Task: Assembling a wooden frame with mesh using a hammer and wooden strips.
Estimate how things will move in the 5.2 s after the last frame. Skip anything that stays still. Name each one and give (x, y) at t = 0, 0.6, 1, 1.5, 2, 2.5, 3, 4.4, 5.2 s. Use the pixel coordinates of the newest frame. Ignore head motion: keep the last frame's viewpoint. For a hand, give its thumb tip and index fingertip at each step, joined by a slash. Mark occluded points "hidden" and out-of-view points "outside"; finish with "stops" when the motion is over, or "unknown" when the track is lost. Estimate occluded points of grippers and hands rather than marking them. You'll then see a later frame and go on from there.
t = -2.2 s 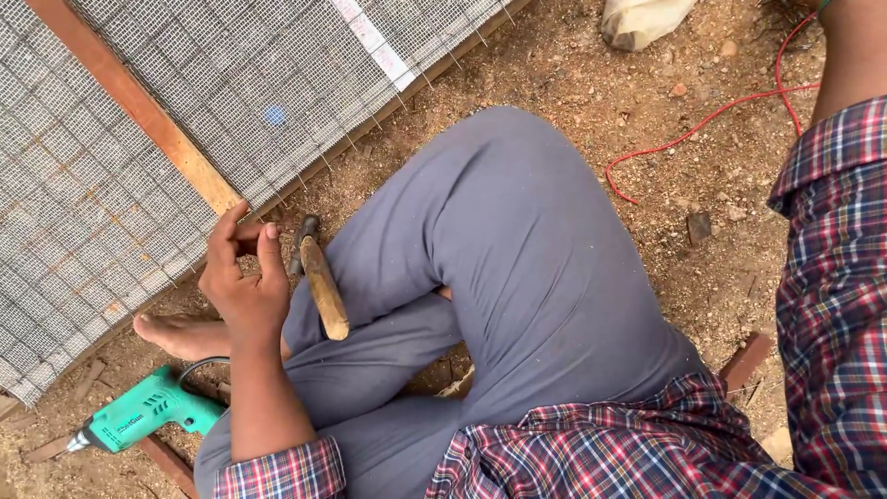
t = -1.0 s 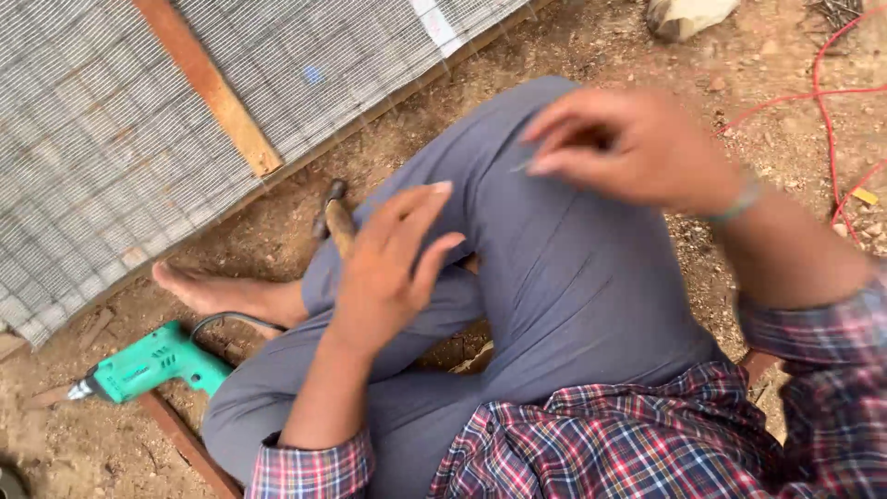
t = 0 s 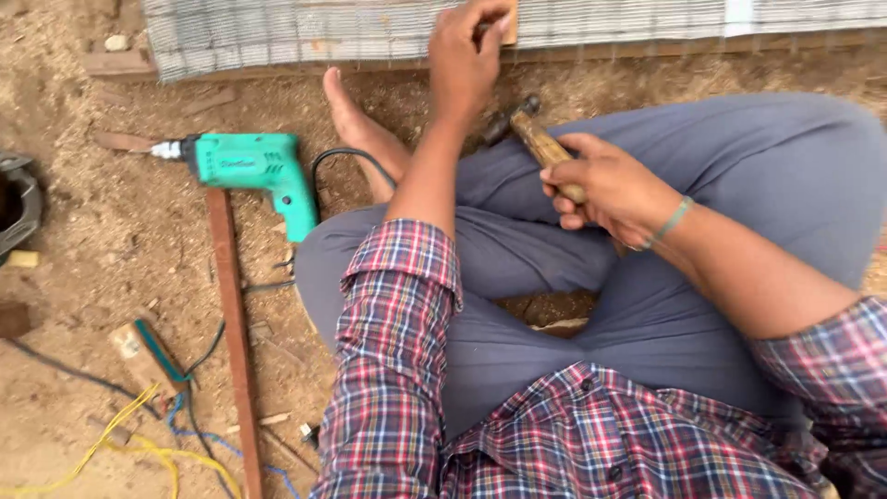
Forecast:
hammer with wooden handle: (545, 150) (653, 46) (590, 23) (524, 30) (525, 28) (517, 46) (512, 35) (535, 13) (533, 2)
left hand: (503, 19)/(503, 7) (494, 18)/(494, 8) (494, 23)/(496, 13) (499, 31)/outside (501, 33)/outside (457, 40)/outside (458, 43)/outside stops
right hand: (546, 175)/(545, 146) (621, 112)/(626, 87) (570, 65)/(577, 54) (536, 83)/(559, 27) (543, 86)/(562, 34) (537, 89)/(560, 44) (539, 92)/(549, 31) (553, 82)/(573, 25) (548, 62)/outside

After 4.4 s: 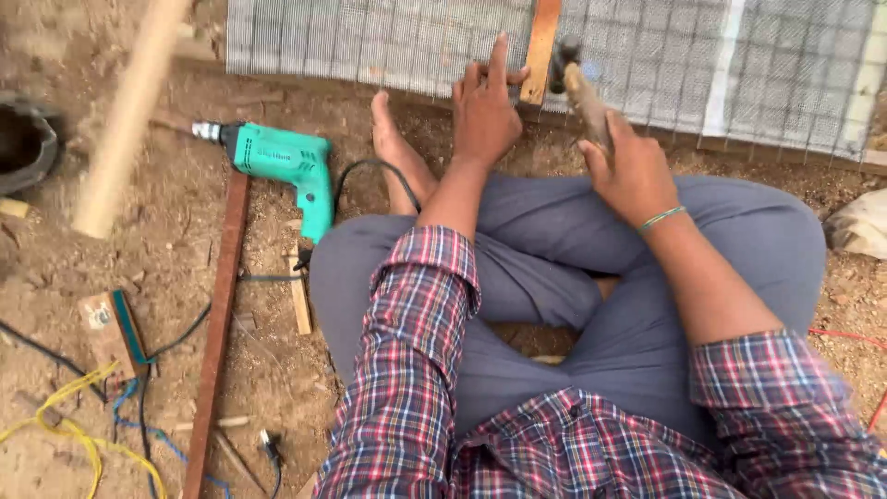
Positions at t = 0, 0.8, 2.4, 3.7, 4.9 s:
hammer with wooden handle: (583, 97) (602, 86) (575, 183) (572, 191) (556, 178)
long pale wooden strip: (134, 111) (134, 111) hidden (341, 28) (340, 110)
right hand: (581, 153)/(604, 114) (597, 133)/(629, 89) (579, 190)/(575, 196) (579, 173)/(579, 171) (570, 166)/(559, 157)

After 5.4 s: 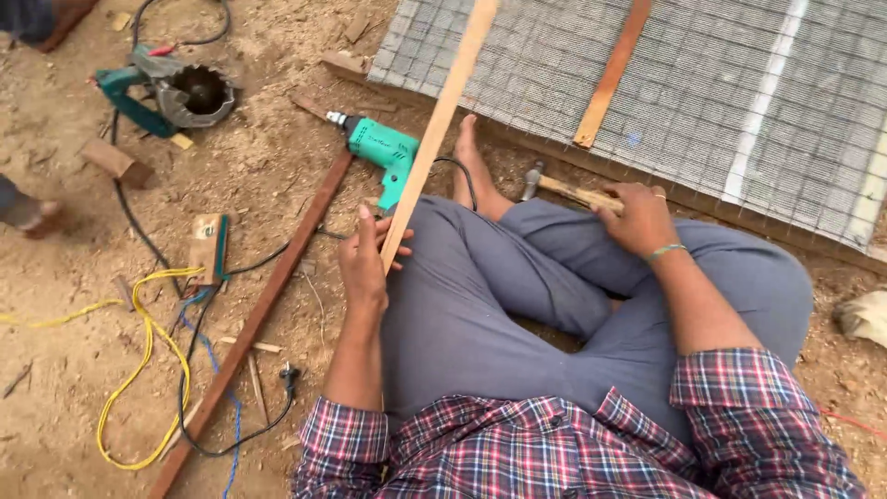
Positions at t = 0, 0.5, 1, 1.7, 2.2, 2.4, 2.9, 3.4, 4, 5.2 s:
long pale wooden strip: (443, 114) (522, 170) (494, 244) (475, 249) (465, 229) (443, 240) (361, 240) (307, 207) (465, 245) (551, 348)
teal and grey circular saw: (169, 94) (169, 94) (169, 94) (169, 94) (169, 94) (169, 94) (169, 94) (169, 94) (169, 94) (237, 116)
left hand: (361, 212)/(399, 219) (418, 221)/(416, 246) (444, 236)/(429, 229) (468, 261)/(448, 258) (435, 286)/(412, 279) (427, 289)/(406, 286) (369, 300)/(364, 301) (345, 300)/(346, 305) (438, 275)/(438, 263) unknown
right hand: (597, 210)/(608, 190) (666, 154)/(630, 147) (689, 189)/(674, 191) (639, 257)/(597, 232) (618, 286)/(589, 266) (626, 275)/(599, 257) (627, 254)/(599, 242) (601, 268)/(576, 253) (491, 205)/(467, 203) (620, 257)/(597, 269)

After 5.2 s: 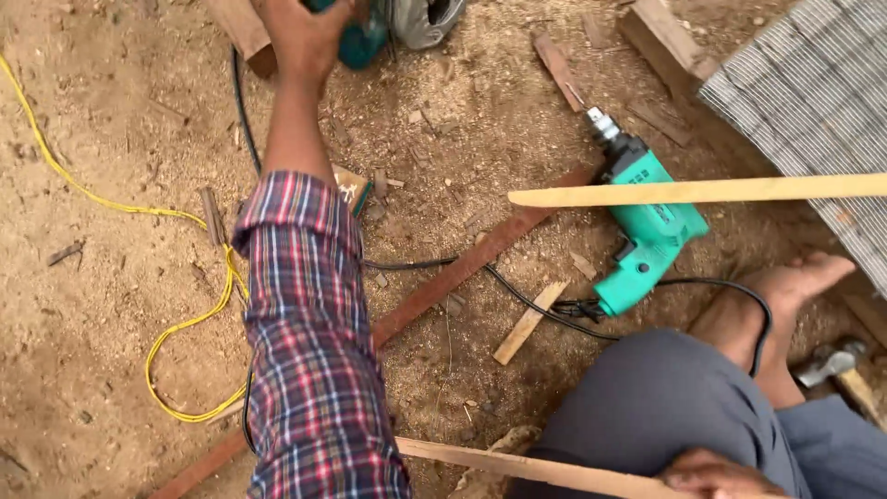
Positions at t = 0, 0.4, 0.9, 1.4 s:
long pale wooden strip: (610, 482) (685, 468) (734, 451) (580, 337)
teal and grey circular saw: (412, 82) (428, 80) (438, 168) (409, 222)
right hand: (754, 447)/(714, 437) (732, 464)/(687, 451) (699, 443)/(655, 436) (557, 371)/(519, 329)

